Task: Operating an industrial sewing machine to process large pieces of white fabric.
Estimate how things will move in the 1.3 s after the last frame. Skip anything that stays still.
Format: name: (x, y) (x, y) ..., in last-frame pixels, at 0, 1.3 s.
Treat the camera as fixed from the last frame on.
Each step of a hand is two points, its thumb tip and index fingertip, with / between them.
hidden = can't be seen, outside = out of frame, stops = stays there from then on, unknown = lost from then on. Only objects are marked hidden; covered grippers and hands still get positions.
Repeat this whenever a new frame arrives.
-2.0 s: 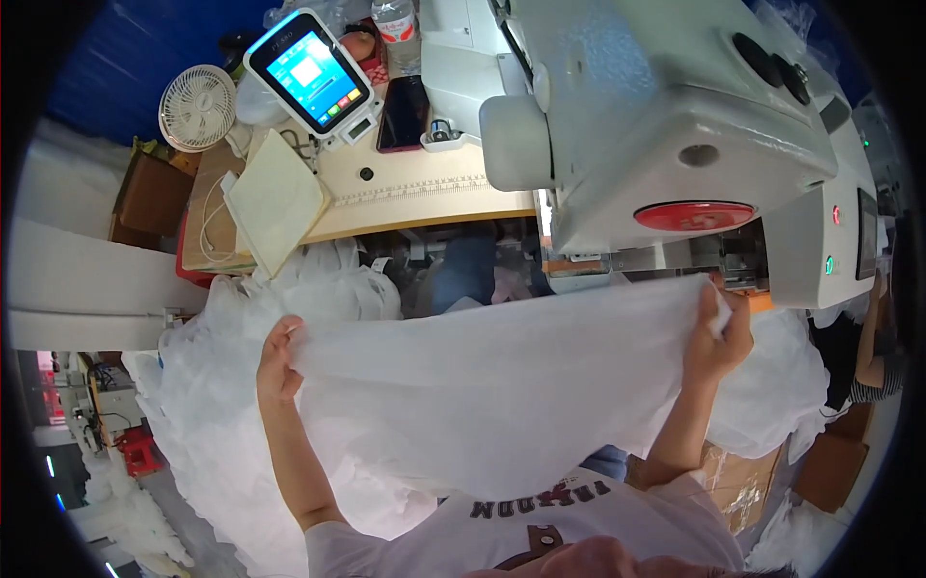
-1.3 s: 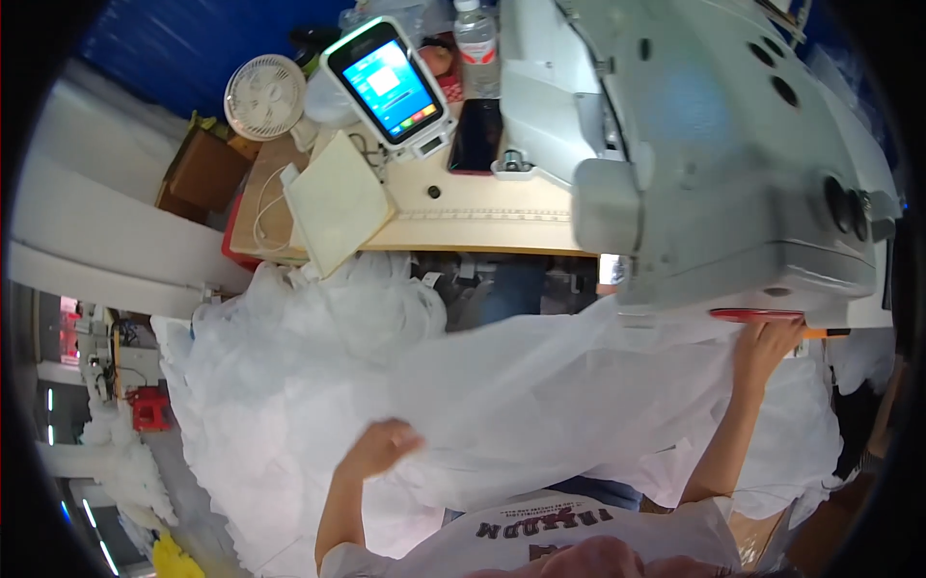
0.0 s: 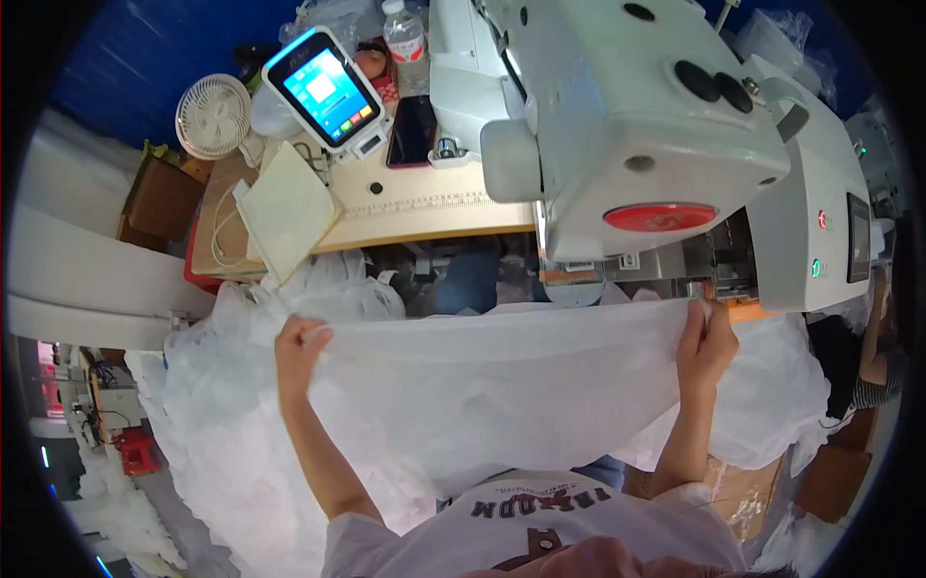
sheer white fabric piece: (499, 390) (457, 389)
left hand: (316, 334)/(313, 343) (287, 424)/(293, 417)
right hand: (683, 308)/(693, 315) (632, 281)/(656, 256)

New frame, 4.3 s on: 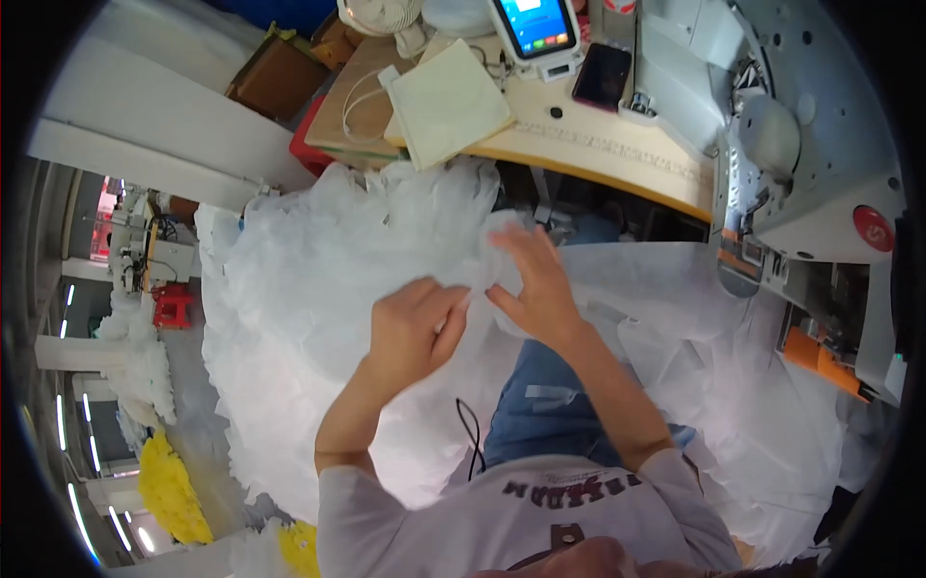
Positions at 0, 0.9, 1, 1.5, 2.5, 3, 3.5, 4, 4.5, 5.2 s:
sheer white fabric piece: (470, 282) (670, 395) (616, 382) (608, 322) (589, 318) (624, 331) (657, 337) (610, 333) (594, 346) (626, 334)
left hand: (456, 295)/(459, 293) (593, 336)/(608, 324) (530, 260)/(539, 247) (509, 208)/(512, 199) (395, 227)/(397, 217) (461, 222)/(452, 232) (491, 245)/(483, 244) (401, 291)/(399, 299) (428, 225)/(431, 226) (434, 219)/(421, 241)
right hand: (501, 300)/(515, 229) (787, 368)/(796, 362) (763, 356)/(767, 352) (757, 285)/(752, 290) (747, 292)/(767, 280) (792, 309)/(800, 310) (831, 313)/(840, 303) (791, 291)/(801, 283) (756, 322)/(769, 306) (791, 299)/(795, 299)

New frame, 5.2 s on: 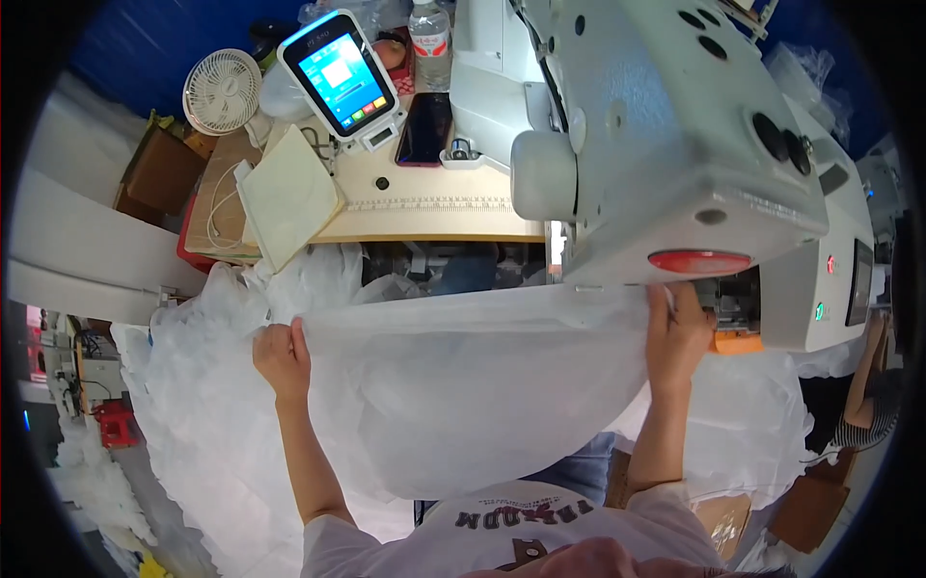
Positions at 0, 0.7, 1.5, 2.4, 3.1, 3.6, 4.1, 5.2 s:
sheer white fabric piece: (477, 390) (460, 398) (441, 391) (490, 407) (521, 375) (491, 380) (583, 440) (717, 417)
sheer white fabric piece: hidden hidden hidden hidden (340, 303) (323, 353) (326, 415) (468, 359)
left hand: (290, 321)/(286, 342) (330, 383)/(326, 387) (302, 329)/(303, 328) (294, 329)/(290, 348) (378, 289)/(375, 275) (304, 344)/(309, 356) (293, 386)/(340, 416) (407, 284)/(407, 279)
right hand: (666, 295)/(672, 292) (726, 282)/(732, 268) (622, 312)/(637, 301) (687, 345)/(694, 342) (744, 290)/(749, 284) (605, 377)/(605, 349) (707, 388)/(712, 363) (613, 277)/(610, 289)

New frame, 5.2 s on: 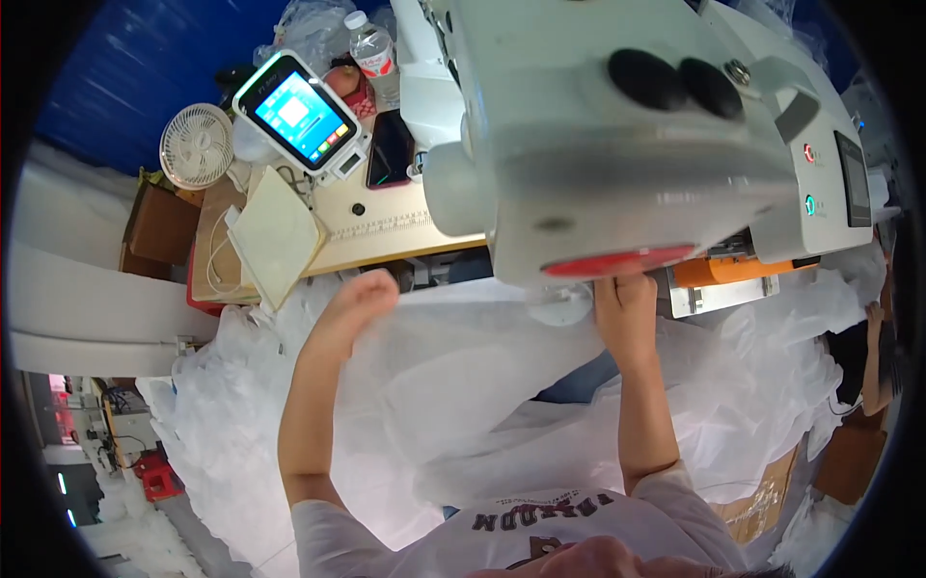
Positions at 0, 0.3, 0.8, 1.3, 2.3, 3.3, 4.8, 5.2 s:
sheer white fabric piece: (463, 368) (475, 369) (425, 378) (490, 418) (461, 400) (485, 417) (473, 399) (487, 405)
left hand: (393, 304)/(394, 299) (348, 364)/(346, 356) (273, 388)/(275, 384) (292, 347)/(291, 350) (328, 441)/(322, 444) (294, 339)/(297, 351) (301, 388)/(301, 392) (337, 359)/(336, 359)
right hand: (598, 265)/(598, 276) (629, 264)/(624, 262) (582, 298)/(605, 265) (708, 333)/(702, 325) (737, 262)/(759, 242) (686, 314)/(697, 298) (606, 307)/(633, 281) (617, 318)/(631, 301)

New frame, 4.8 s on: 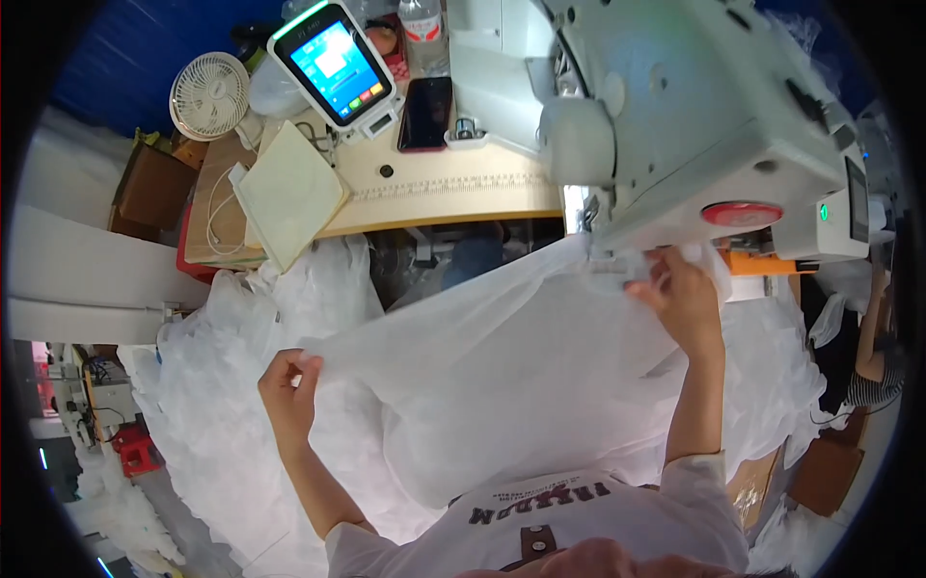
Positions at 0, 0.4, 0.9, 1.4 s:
sheer white fabric piece: (506, 368) (517, 378) (536, 375) (545, 349)
left hand: (314, 354)/(314, 359) (355, 324)/(355, 325) (357, 301)/(353, 311) (414, 277)/(413, 275)
right hand: (639, 284)/(663, 263) (645, 297)/(656, 283) (704, 274)/(710, 275) (744, 238)/(746, 230)

